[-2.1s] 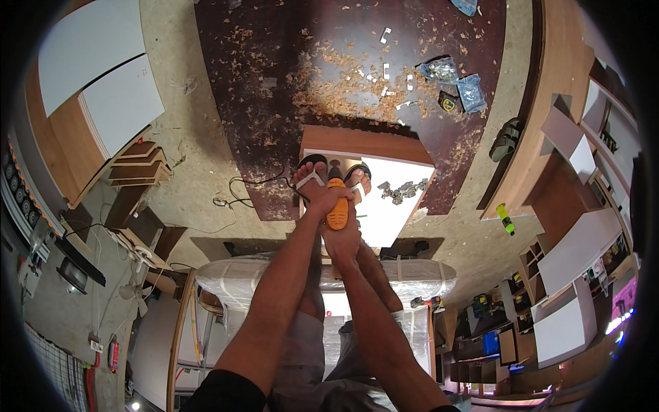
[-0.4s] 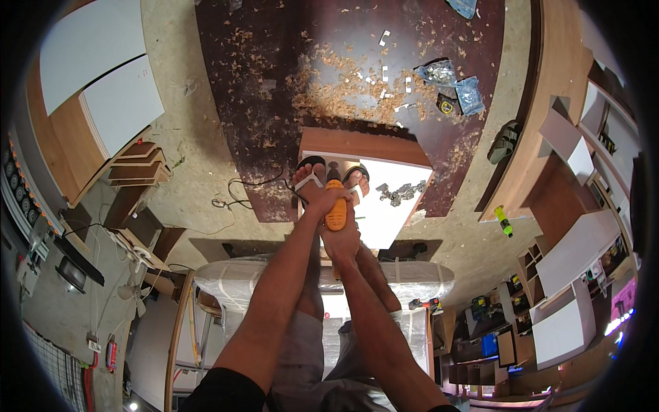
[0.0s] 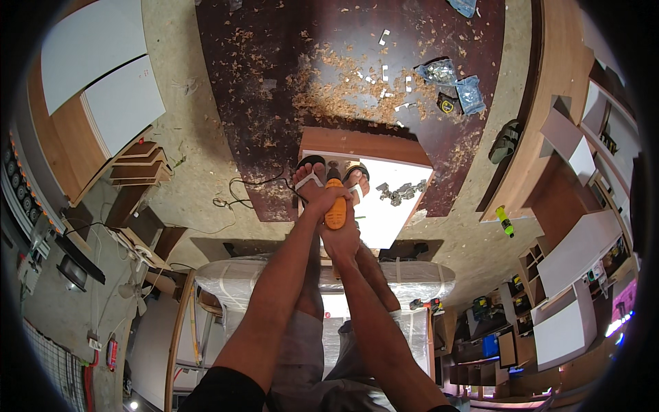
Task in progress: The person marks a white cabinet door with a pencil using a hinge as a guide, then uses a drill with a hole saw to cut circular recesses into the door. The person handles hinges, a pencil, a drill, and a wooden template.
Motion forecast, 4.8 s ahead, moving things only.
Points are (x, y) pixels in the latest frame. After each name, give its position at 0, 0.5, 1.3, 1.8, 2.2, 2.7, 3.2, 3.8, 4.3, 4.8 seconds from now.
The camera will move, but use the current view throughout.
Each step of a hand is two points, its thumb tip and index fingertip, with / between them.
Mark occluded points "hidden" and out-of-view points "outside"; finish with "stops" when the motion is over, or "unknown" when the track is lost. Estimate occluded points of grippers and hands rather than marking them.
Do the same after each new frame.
orange corded drill: (335, 205) (334, 205) (334, 203) (335, 202) (336, 202) (335, 201) (333, 204) (331, 229) (291, 253) (301, 255)
left hand: (346, 194)/(337, 191) (350, 191)/(348, 195) (350, 190)/(347, 195) (348, 189)/(345, 193) (349, 191)/(343, 190) (349, 191)/(336, 186) (349, 194)/(342, 192) (346, 216)/(343, 205) (301, 235)/(297, 221) (307, 245)/(303, 230)
right hand: (318, 221)/(348, 197) (317, 222)/(348, 198) (317, 219)/(349, 195) (317, 221)/(348, 196) (319, 218)/(349, 195) (319, 218)/(349, 194) (320, 225)/(349, 200) (312, 263)/(347, 222) (371, 227)/(387, 213) (382, 204)/(394, 180)

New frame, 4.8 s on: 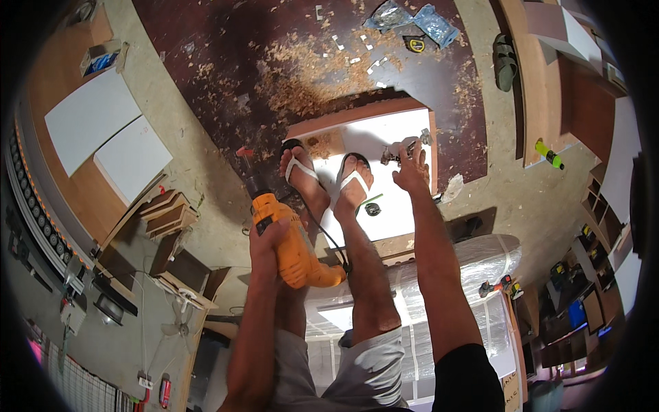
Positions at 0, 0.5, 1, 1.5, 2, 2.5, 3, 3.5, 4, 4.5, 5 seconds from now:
orange corded drill: (283, 239) (289, 250) (285, 254) (292, 254) (299, 249) (290, 252) (296, 251) (309, 250) (307, 243) (311, 233) (317, 185)
wooden template with round hole: (323, 144) (323, 144) (310, 71) (281, 160) (303, 165) (291, 167) (308, 171) (415, 121) (348, 127) (405, 187) (432, 191)
left hand: (281, 223)/(283, 212) (302, 238)/(286, 228) (302, 241)/(288, 231) (305, 242)/(289, 234) (315, 239)/(298, 230) (307, 243)/(292, 234) (312, 241)/(295, 230) (320, 237)/(302, 225) (314, 232)/(299, 219) (335, 220)/(313, 205) (341, 181)/(309, 160)
right hand: (396, 175)/(400, 145) (352, 150)/(343, 124) (337, 90)/(345, 92) (292, 185)/(302, 151) (313, 186)/(324, 153) (304, 191)/(316, 157) (322, 194)/(334, 160) (405, 146)/(435, 136) (359, 145)/(380, 126) (401, 209)/(425, 188) (434, 220)/(450, 189)

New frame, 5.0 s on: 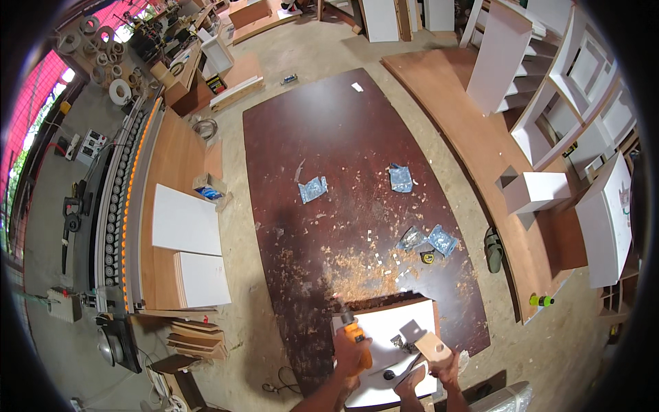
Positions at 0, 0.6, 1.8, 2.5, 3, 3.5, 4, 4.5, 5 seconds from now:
wooden template with round hole: (432, 348) (418, 320) (444, 262) (434, 294) (408, 315) stops
left hand: (371, 341)/(351, 328) (372, 335)/(360, 320) (364, 350)/(368, 333) (391, 307)/(391, 294) (392, 326)/(398, 304) stops
right hand: (435, 369)/(449, 349) (426, 335)/(430, 313) (445, 285)/(458, 261) (436, 311)/(444, 289) (424, 323)/(419, 301) stops

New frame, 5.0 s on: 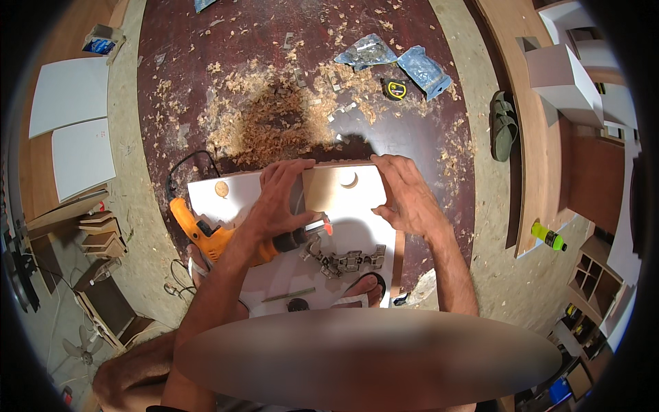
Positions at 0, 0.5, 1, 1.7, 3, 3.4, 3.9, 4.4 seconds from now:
left hand: (310, 215)/(310, 164) (310, 216)/(309, 164) (310, 217)/(310, 161) (309, 213)/(309, 156) (312, 214)/(309, 156) (320, 191)/(324, 163) (319, 190)/(322, 170) (311, 185)/(319, 165)
right hand: (381, 209)/(377, 157) (381, 209)/(377, 158) (383, 213)/(383, 154) (385, 208)/(380, 155) (382, 210)/(386, 152) (378, 187)/(380, 164) (375, 190)/(379, 167) (376, 184)/(379, 164)

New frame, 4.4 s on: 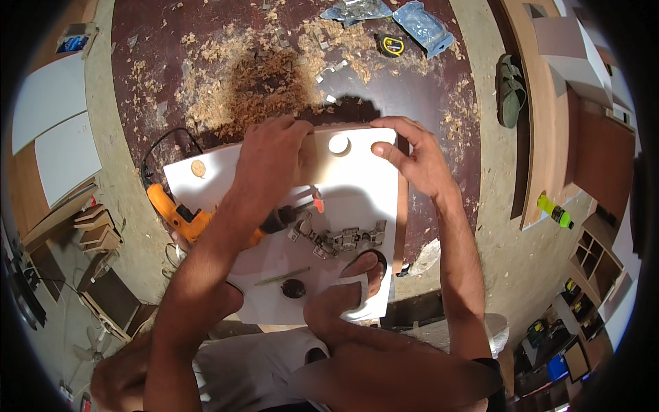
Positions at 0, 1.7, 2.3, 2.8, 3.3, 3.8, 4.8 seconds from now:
orange corded drill: (218, 227) (231, 233) (230, 221) (168, 281) (178, 351) (147, 336) (154, 351)
left hand: (298, 154)/(306, 131) (313, 149)/(313, 141) (316, 153)/(310, 130) (308, 143)/(302, 143) (301, 152)/(301, 141) (307, 156)/(310, 147) (316, 153)/(318, 146)
right hand: (373, 150)/(376, 127) (297, 250)/(287, 239) (250, 224)/(227, 211) (206, 317)/(206, 298) (215, 399)/(204, 360) (200, 395)/(203, 372) (207, 399)/(226, 375)

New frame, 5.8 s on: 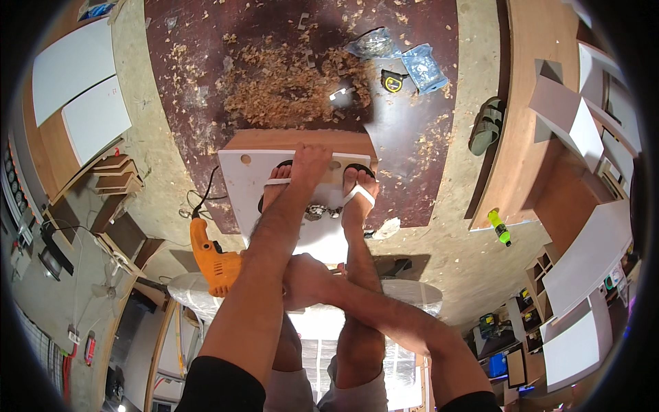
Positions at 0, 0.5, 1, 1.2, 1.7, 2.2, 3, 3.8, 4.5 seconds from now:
orange corded drill: (244, 274) (259, 274) (277, 254) (290, 228) (332, 229) (334, 227) (339, 224) (337, 214) (337, 213)
left hand: (324, 159)/(325, 155) (314, 171)/(316, 155) (288, 216)/(300, 236) (297, 193)/(313, 211) (339, 192)/(307, 185) (343, 206)/(342, 207) (350, 208)/(346, 208) (348, 197)/(346, 204) (345, 195)/(346, 203)
right hand: (270, 301)/(275, 280) (260, 299)/(260, 255) (283, 226)/(300, 200) (288, 244)/(329, 217) (324, 231)/(336, 221) (314, 252)/(352, 227) (321, 247)/(350, 228) (315, 231)/(348, 215) (316, 231)/(352, 209)

